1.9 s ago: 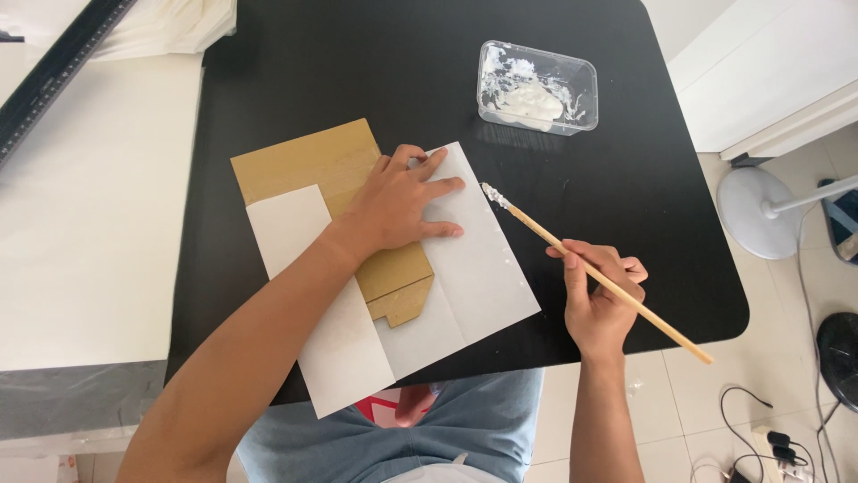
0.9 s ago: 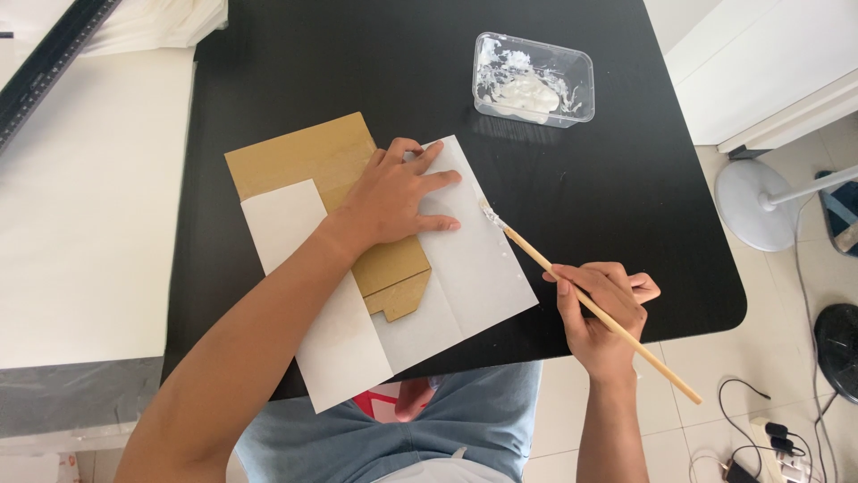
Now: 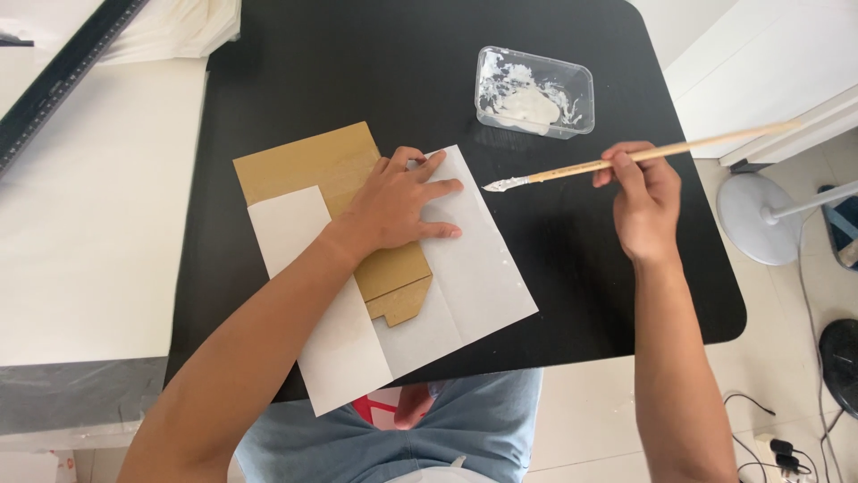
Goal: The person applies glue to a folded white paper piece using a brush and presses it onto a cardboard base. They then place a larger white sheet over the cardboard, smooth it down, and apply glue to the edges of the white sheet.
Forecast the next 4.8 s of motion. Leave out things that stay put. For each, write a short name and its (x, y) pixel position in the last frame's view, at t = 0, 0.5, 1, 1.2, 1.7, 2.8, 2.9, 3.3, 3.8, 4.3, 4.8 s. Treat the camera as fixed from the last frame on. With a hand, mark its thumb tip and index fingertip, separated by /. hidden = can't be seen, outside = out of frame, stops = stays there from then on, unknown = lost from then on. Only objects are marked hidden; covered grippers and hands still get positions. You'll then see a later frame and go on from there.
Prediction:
long wooden glue brush: (642, 154) (617, 147) (622, 149) (614, 152) (618, 156) (627, 158) (624, 160) (624, 161) (624, 164) (620, 170) (661, 166)
right hand: (620, 151)/(603, 157) (590, 149)/(574, 159) (597, 151)/(581, 164) (591, 155)/(576, 167) (598, 160)/(584, 174) (604, 158)/(590, 171) (599, 162)/(585, 176) (600, 168)/(587, 181) (600, 165)/(586, 179) (599, 178)/(588, 190) (625, 173)/(605, 180)

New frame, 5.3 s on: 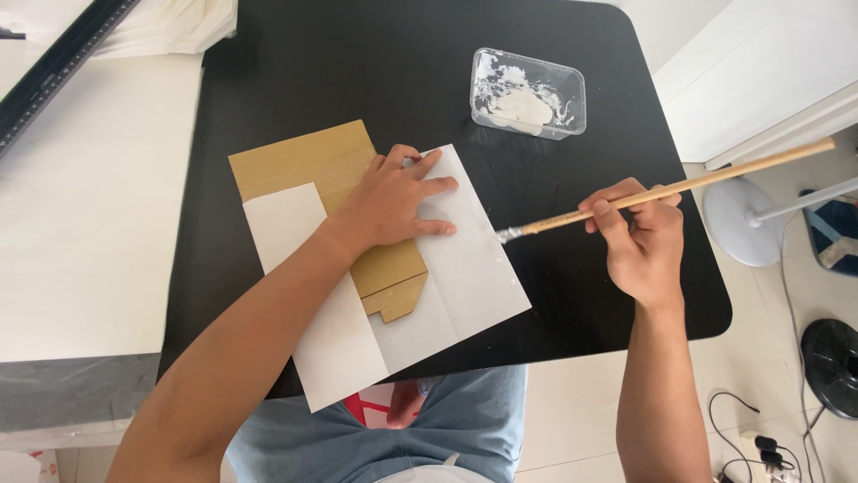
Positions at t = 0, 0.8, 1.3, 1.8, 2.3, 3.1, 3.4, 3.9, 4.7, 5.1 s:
long wooden glue brush: (665, 190) (680, 220) (672, 234) (692, 245) (695, 244) (631, 135) (640, 133) (676, 126) (665, 112) (676, 116)
right hand: (597, 202)/(580, 211) (611, 229)/(596, 243) (608, 235)/(592, 244) (630, 252)/(622, 278) (647, 238)/(637, 254) (598, 128)/(591, 125) (606, 124)/(599, 121) (638, 114)/(620, 112) (625, 103)/(614, 107) (639, 103)/(622, 105)

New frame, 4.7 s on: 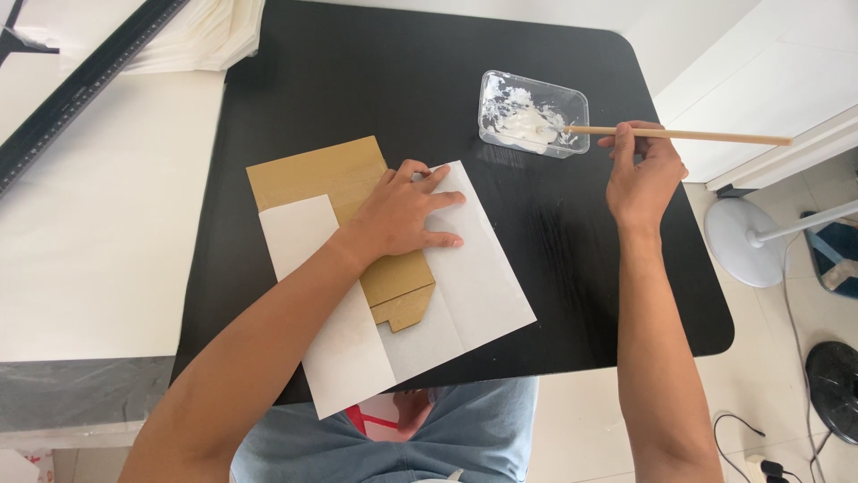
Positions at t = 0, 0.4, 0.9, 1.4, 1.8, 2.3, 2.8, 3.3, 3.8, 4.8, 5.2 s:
long wooden glue brush: (666, 134) (677, 138) (662, 137) (662, 137) (664, 136) (699, 151) (697, 204) (695, 282) (697, 299) stops
right hand: (628, 125)/(618, 129) (641, 125)/(625, 126) (630, 124)/(613, 128) (628, 124)/(614, 126) (628, 127)/(614, 128) (656, 141)/(654, 136) (688, 196)/(676, 200) (634, 274)/(625, 279) (637, 290)/(633, 296) (630, 293)/(623, 300) (622, 290)/(614, 301)

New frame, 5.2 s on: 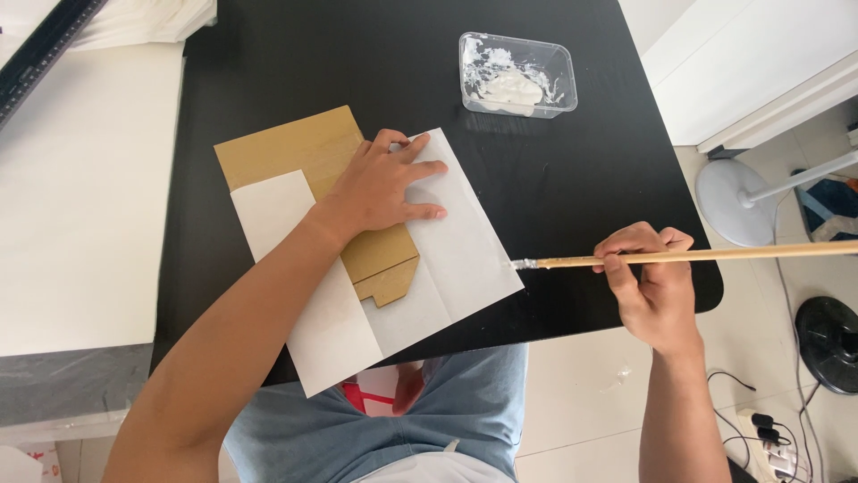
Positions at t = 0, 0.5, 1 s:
right hand: (607, 251)/(600, 263) (616, 258)/(611, 277) (632, 260)/(625, 278)

